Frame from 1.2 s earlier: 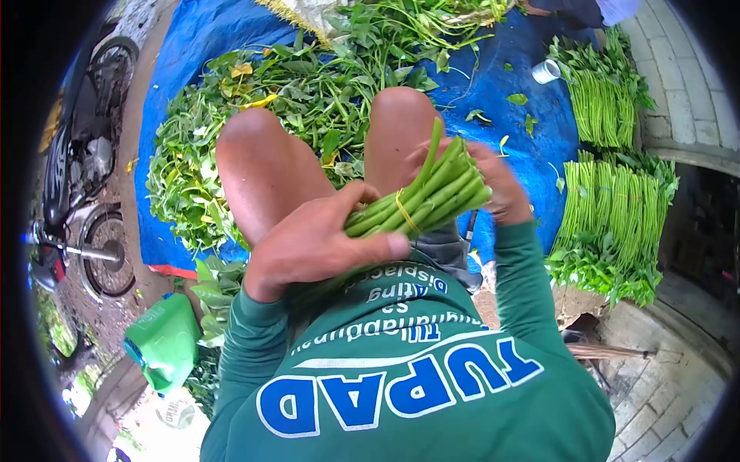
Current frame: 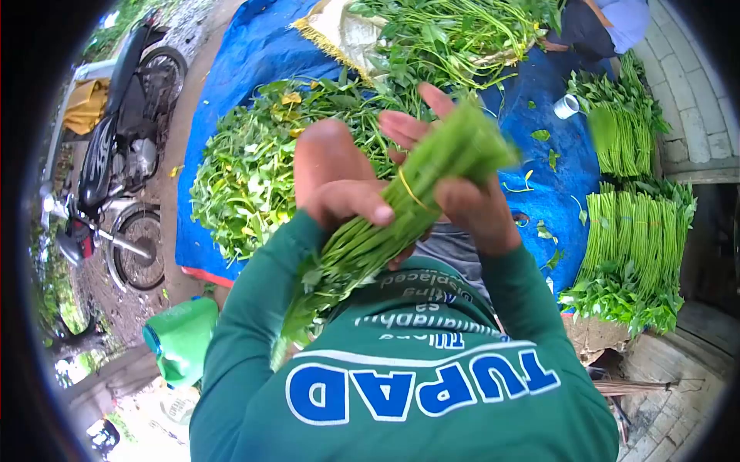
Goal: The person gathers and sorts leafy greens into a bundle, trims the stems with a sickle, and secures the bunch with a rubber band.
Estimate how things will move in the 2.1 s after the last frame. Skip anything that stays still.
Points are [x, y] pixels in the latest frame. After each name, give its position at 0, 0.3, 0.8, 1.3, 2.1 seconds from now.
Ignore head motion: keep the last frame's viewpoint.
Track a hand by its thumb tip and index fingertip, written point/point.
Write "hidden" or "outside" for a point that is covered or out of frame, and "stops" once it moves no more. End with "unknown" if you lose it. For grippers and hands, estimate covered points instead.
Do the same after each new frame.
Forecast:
bundle of leafy greens with yellow rubber band: [391, 217] [305, 177] hidden hidden [275, 232]
left hand: [382, 206]/[421, 226] [338, 165]/[341, 61] unknown
right hand: [428, 184]/[426, 116] [305, 43]/outside unknown

